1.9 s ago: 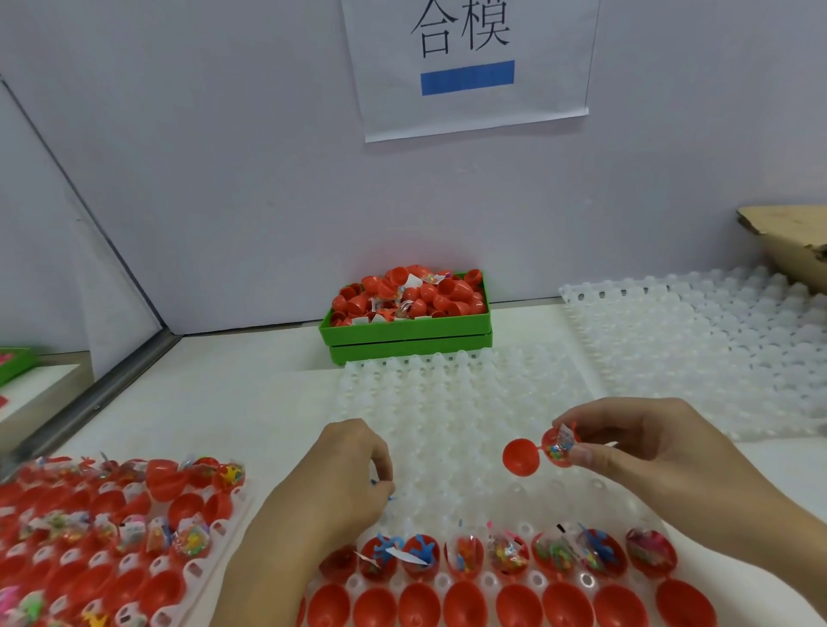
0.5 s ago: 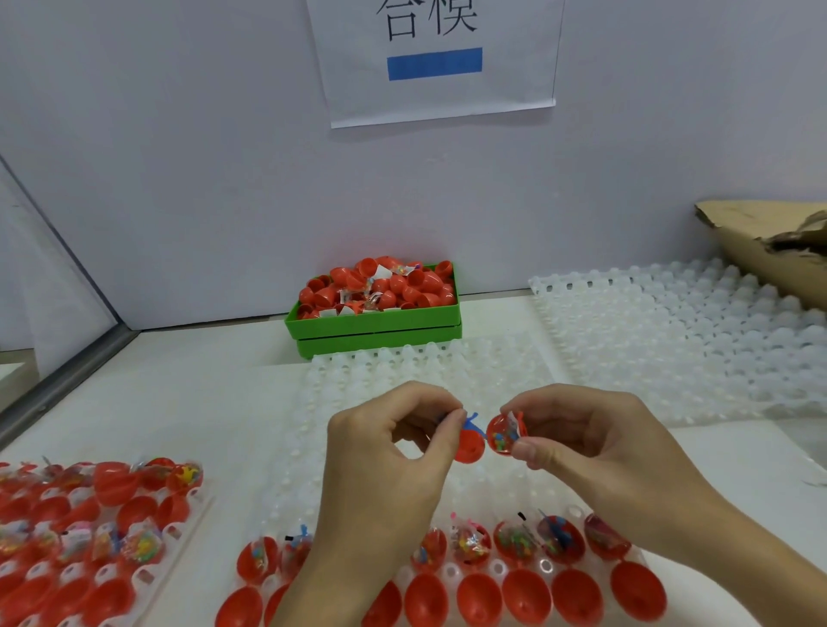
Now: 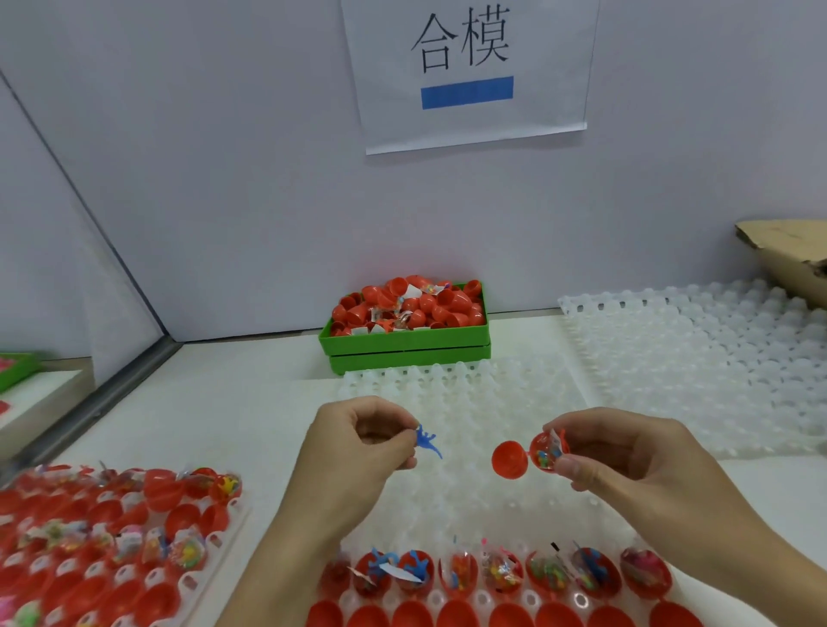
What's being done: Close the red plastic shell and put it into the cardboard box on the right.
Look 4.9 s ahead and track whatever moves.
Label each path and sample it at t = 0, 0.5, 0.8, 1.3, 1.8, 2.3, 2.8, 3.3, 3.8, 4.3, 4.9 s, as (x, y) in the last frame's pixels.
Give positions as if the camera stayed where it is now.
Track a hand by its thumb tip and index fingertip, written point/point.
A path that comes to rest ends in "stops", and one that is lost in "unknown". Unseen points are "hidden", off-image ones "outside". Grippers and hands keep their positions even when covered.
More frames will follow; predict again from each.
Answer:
red hinged plastic egg shell with multicolored toy: (530, 455) (541, 445) (533, 453) (533, 450) (532, 448) (532, 445) (536, 446) (549, 432) (556, 430) (565, 434) (565, 438)
small blue toy figure: (426, 441) (425, 295) (423, 315) stops
left hand: (410, 434)/(419, 430) (416, 291)/(421, 291) (408, 292)/(410, 290) unknown

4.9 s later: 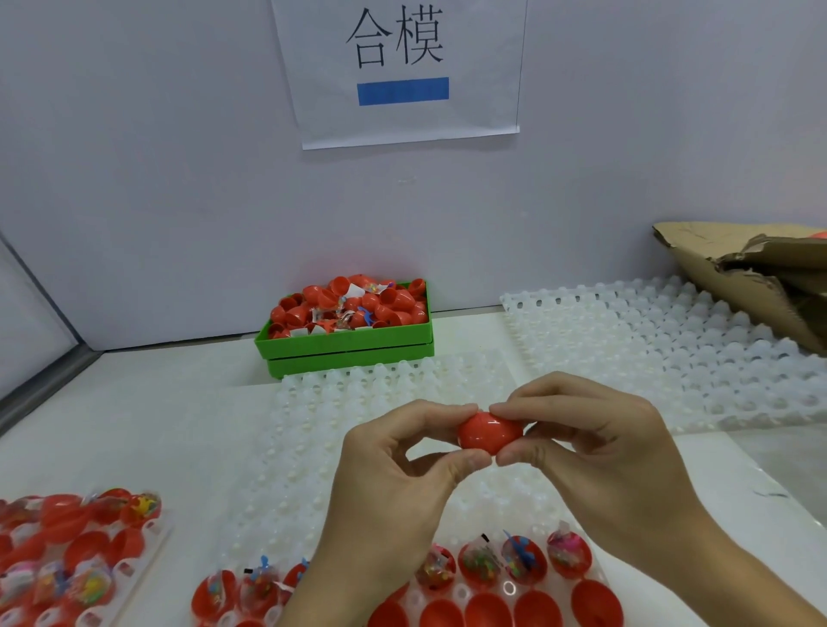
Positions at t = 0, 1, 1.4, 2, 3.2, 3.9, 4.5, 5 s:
red hinged plastic egg shell with multicolored toy: (490, 432) (493, 432) (493, 438) (486, 413) (410, 384) (494, 423) (483, 436) hidden
left hand: (496, 460)/(495, 418) (529, 446)/(508, 393) (515, 454)/(513, 407) (496, 445)/(483, 392) (406, 387)/(433, 372) (494, 413)/(481, 397) (498, 478)/(504, 433) unknown
right hand: (495, 452)/(486, 409) (493, 452)/(460, 418) (480, 460)/(456, 421) (510, 417)/(485, 397) (542, 393)/(504, 375) (499, 446)/(491, 389) (476, 446)/(467, 417) unknown

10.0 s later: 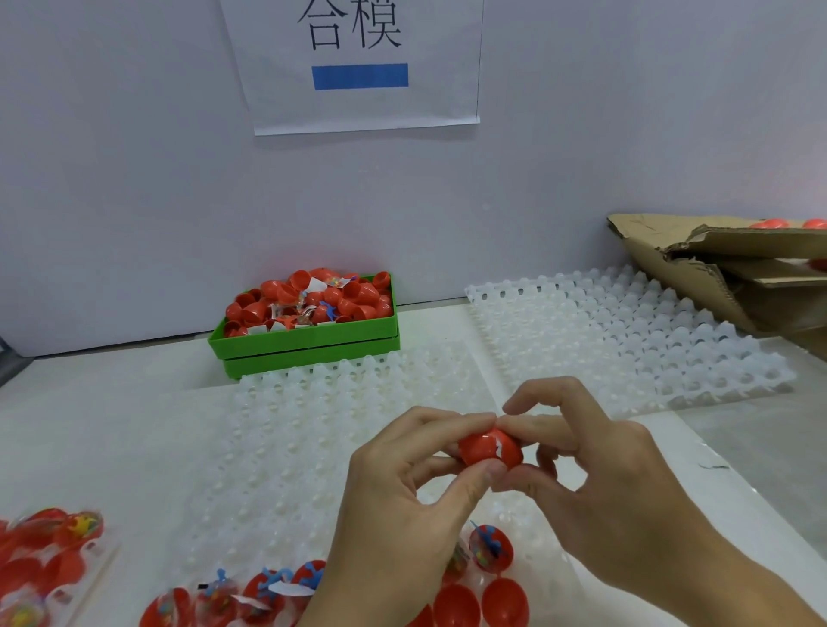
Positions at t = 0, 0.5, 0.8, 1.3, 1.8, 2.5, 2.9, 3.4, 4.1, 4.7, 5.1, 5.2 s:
left hand: (503, 467)/(511, 412) (491, 469)/(493, 437) (502, 464)/(510, 418) (508, 480)/(492, 406) (491, 473)/(491, 429) (481, 470)/(487, 442) (475, 470)/(480, 442) (510, 461)/(502, 412) (500, 454)/(502, 404) (499, 467)/(474, 422) (500, 473)/(480, 418) (501, 469)/(485, 410)
right hand: (488, 472)/(510, 410) (477, 479)/(493, 415) (485, 465)/(505, 412) (492, 463)/(489, 407) (498, 464)/(489, 428) (495, 467)/(483, 435) (497, 464)/(488, 425) (500, 477)/(455, 443) (476, 488)/(460, 402) (498, 453)/(475, 410) (507, 451)/(488, 406) (507, 451)/(488, 405)

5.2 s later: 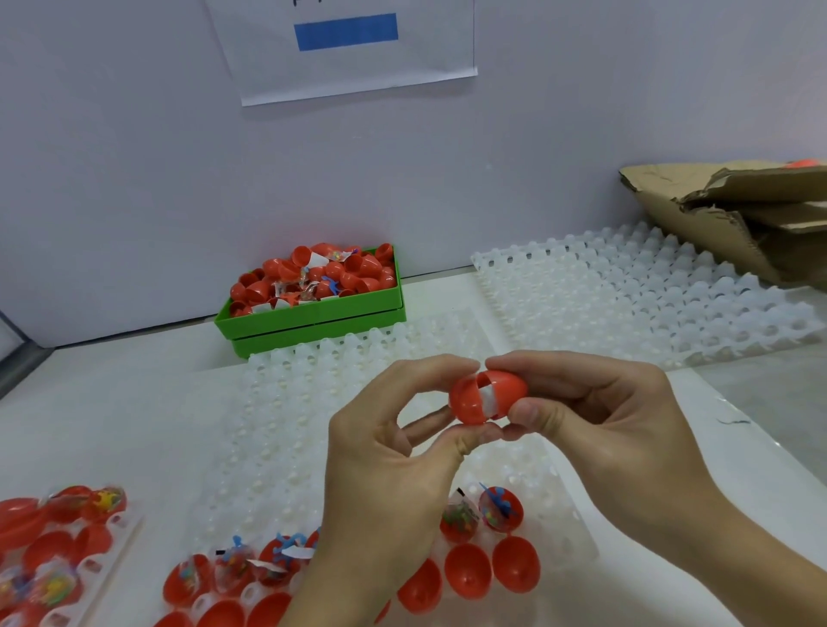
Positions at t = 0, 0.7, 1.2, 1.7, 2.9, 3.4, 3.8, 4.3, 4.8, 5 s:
left hand: (506, 429)/(486, 369) (495, 430)/(494, 399) (485, 418)/(482, 383) (492, 413)/(493, 359) (494, 403)/(489, 395) (509, 426)/(497, 354) (507, 433)/(499, 364) (459, 410)/(465, 354) (494, 412)/(501, 365) (498, 407)/(497, 368)
right hand: (510, 409)/(488, 364) (506, 412)/(483, 378) (517, 406)/(493, 361) (518, 404)/(501, 350) (493, 421)/(487, 362) (510, 405)/(500, 344) (512, 415)/(503, 358) (500, 426)/(486, 369) (519, 403)/(460, 390) (495, 410)/(455, 391)

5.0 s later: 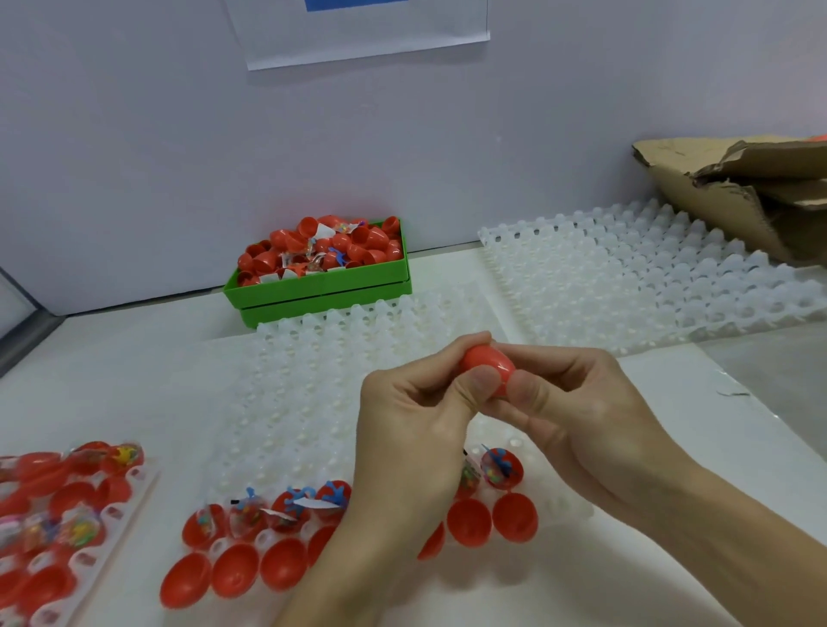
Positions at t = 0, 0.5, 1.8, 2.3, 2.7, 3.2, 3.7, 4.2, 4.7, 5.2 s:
red hinged plastic egg shell with pink toy: (487, 368) (500, 350) (463, 348) (451, 353) (478, 363) (444, 354) (410, 335) (588, 212) hidden hidden
left hand: (503, 369)/(502, 332) (493, 368)/(500, 324) (490, 373)/(480, 323) (493, 371)/(457, 324) (513, 393)/(486, 325) (483, 369)/(452, 315) (427, 355)/(407, 294) (429, 339)/(430, 311) (429, 349)/(440, 337) (397, 373)/(404, 391)
right hand: (500, 370)/(461, 355) (521, 335)/(468, 354) (523, 332)/(514, 323) (499, 349)/(486, 336) (507, 359)/(464, 347) (463, 375)/(446, 348) (405, 349)/(398, 327) (586, 220)/(566, 228) (690, 133)/(666, 134) (471, 373)/(460, 383)

